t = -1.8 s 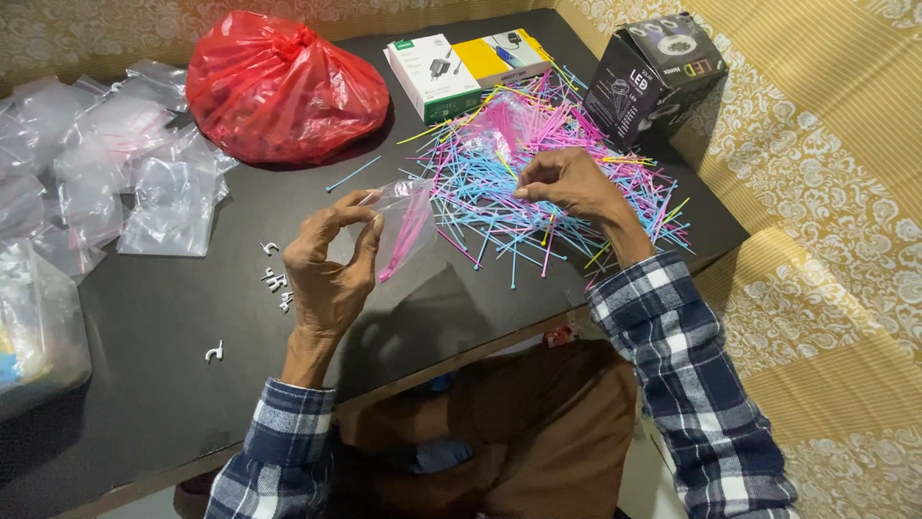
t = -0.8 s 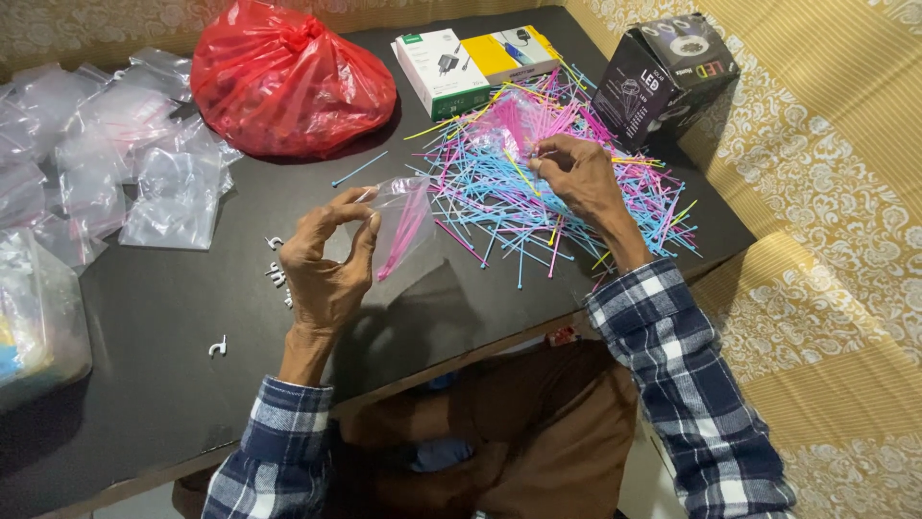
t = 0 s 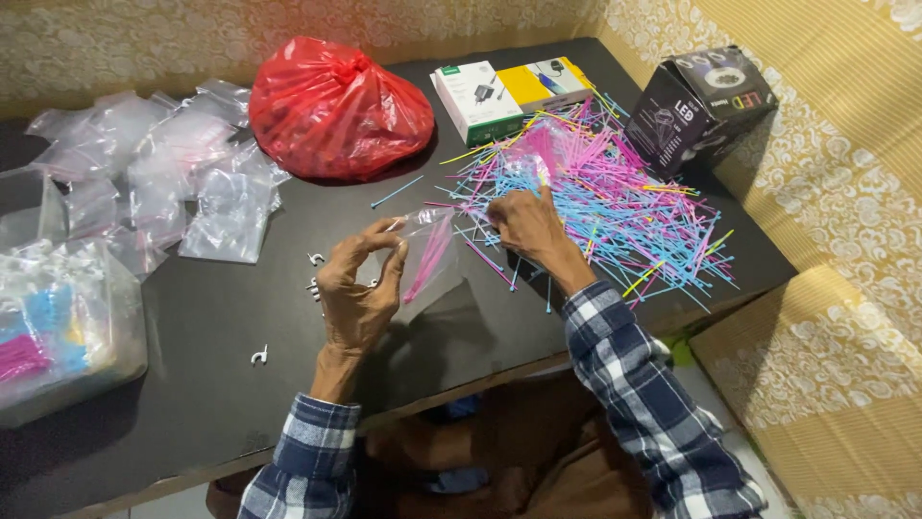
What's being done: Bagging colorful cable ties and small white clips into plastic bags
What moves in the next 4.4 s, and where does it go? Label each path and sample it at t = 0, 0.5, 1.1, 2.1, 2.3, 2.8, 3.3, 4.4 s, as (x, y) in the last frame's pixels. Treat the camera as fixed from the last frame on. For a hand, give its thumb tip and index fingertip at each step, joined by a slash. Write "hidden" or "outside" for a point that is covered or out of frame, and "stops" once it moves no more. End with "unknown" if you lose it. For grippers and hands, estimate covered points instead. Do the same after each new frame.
clear zip bag with pink cable ties: (426, 255) (433, 250) (428, 253) (440, 254) (440, 253) (442, 261) (444, 255) (433, 224)
small bunch of pink cable ties: hidden (519, 219) (512, 217) (490, 186) (463, 204) (439, 232) hidden hidden
left hand: (407, 245)/(402, 247) (410, 240)/(408, 242) (408, 243)/(406, 246) (424, 247)/(421, 250) (424, 247)/(421, 251) (433, 247)/(431, 251) (432, 242)/(432, 245) (415, 222)/(413, 224)
right hand: (494, 222)/(489, 220) (529, 216)/(523, 207) (520, 216)/(517, 209) (499, 173)/(504, 160) (469, 210)/(461, 186) (449, 221)/(439, 235) (461, 207)/(432, 218) (499, 193)/(489, 176)

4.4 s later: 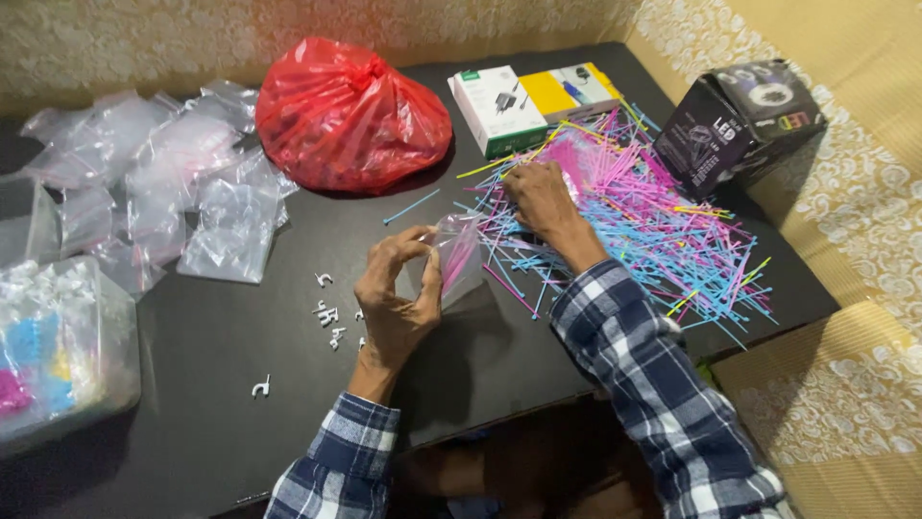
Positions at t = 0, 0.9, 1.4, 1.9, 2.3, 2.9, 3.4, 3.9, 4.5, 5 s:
clear zip bag with pink cable ties: (455, 257) (455, 254) (455, 253) (456, 249) (457, 252) (458, 259) (473, 268) (489, 281) (487, 278) (503, 257)
small bunch of pink cable ties: hidden hidden hidden hidden hidden (570, 232) (568, 224) (499, 234) hidden hidden
left hand: (436, 253)/(434, 257) (435, 247)/(433, 252) (434, 246)/(432, 250) (432, 244)/(431, 250) (431, 245)/(430, 251) (434, 250)/(431, 257) (451, 265)/(449, 268) (477, 274)/(477, 277) (472, 264)/(470, 264) (484, 251)/(485, 256)
right hand: (518, 207)/(508, 189) (540, 209)/(529, 205) (552, 184)/(549, 178) (581, 255)/(564, 250) (564, 285)/(544, 264) (572, 237)/(570, 212) (576, 227)/(585, 212) (484, 248)/(487, 239) (494, 251)/(487, 239) (631, 195)/(627, 182)

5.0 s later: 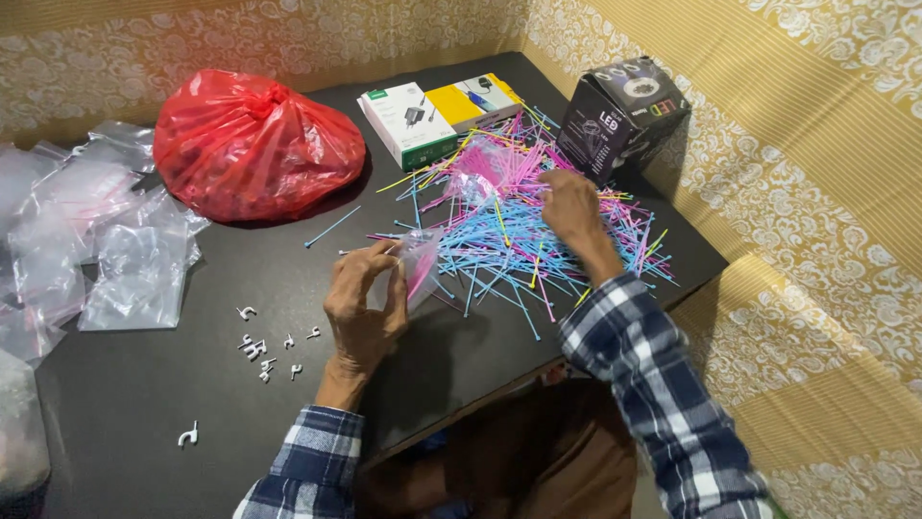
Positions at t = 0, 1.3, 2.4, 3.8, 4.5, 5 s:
clear zip bag with pink cable ties: (418, 268) (410, 253) (406, 256) (410, 263) (404, 268) (397, 272)
small bunch of pink cable ties: hidden hidden (489, 229) (478, 191) (403, 238) hidden
left hand: (400, 265)/(400, 269) (398, 258)/(396, 261) (390, 259)/(389, 260) (393, 269)/(392, 272) (388, 260)/(386, 264) (380, 252)/(378, 256)
right hand: (542, 194)/(537, 183) (524, 144)/(523, 148) (499, 230)/(491, 229) (482, 185)/(495, 174) (408, 232)/(404, 234) (398, 244)/(398, 247)

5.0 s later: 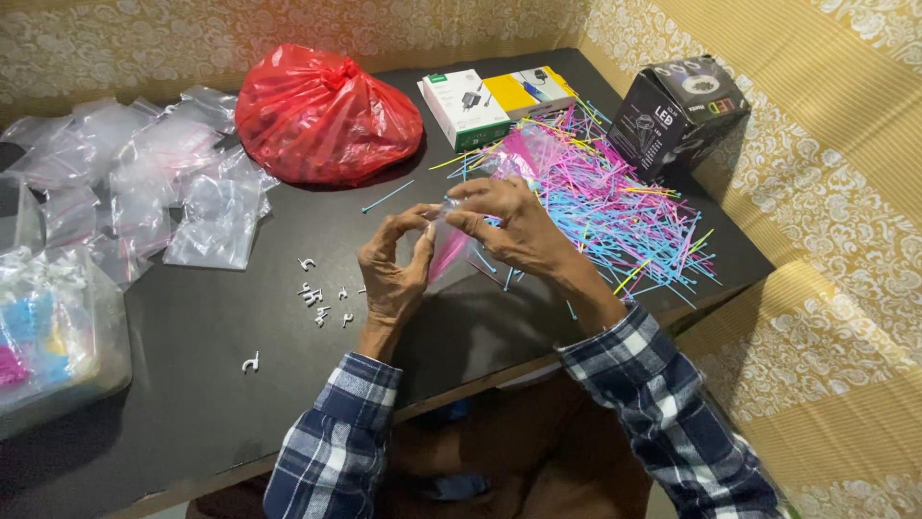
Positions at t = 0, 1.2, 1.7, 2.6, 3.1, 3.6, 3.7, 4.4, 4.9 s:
small bunch of pink cable ties: hidden (517, 207) (494, 164) hidden hidden hidden hidden hidden hidden
small bunch of pink cable ties: hidden hidden hidden hidden (518, 212) (517, 208) (515, 208) (497, 168) (456, 196)
right hand: (450, 219)/(449, 222) (509, 217)/(510, 207) (481, 174)/(488, 160) (505, 191)/(498, 182) (524, 222)/(517, 215) (522, 216)/(514, 203) (519, 218)/(513, 202) (492, 172)/(498, 159) (449, 202)/(448, 209)

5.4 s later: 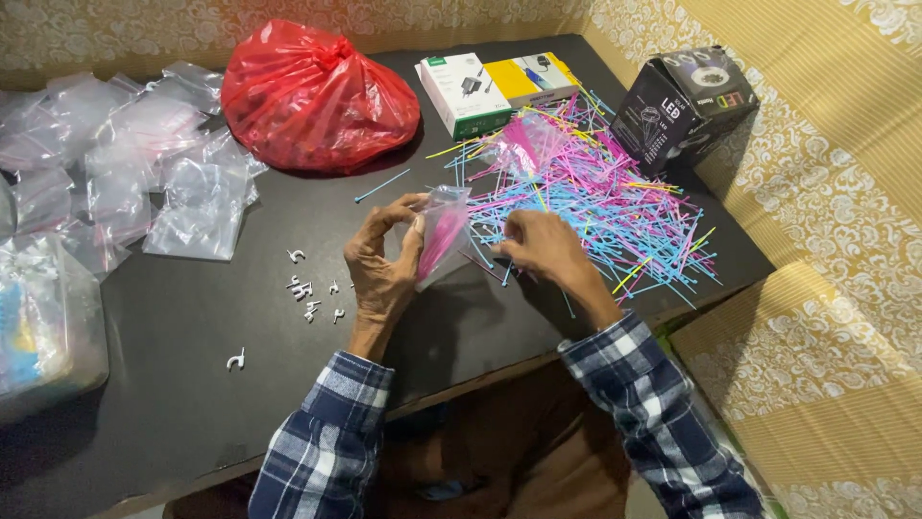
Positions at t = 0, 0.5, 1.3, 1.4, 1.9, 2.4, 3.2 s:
small bunch of pink cable ties: hidden hidden (513, 200) (512, 197) (515, 189) (508, 166) (493, 163)
right hand: (499, 247)/(508, 240) (503, 204)/(495, 207) (511, 197)/(511, 191) (510, 199)/(510, 191) (512, 188)/(517, 181) (505, 168)/(511, 153) (478, 173)/(487, 159)

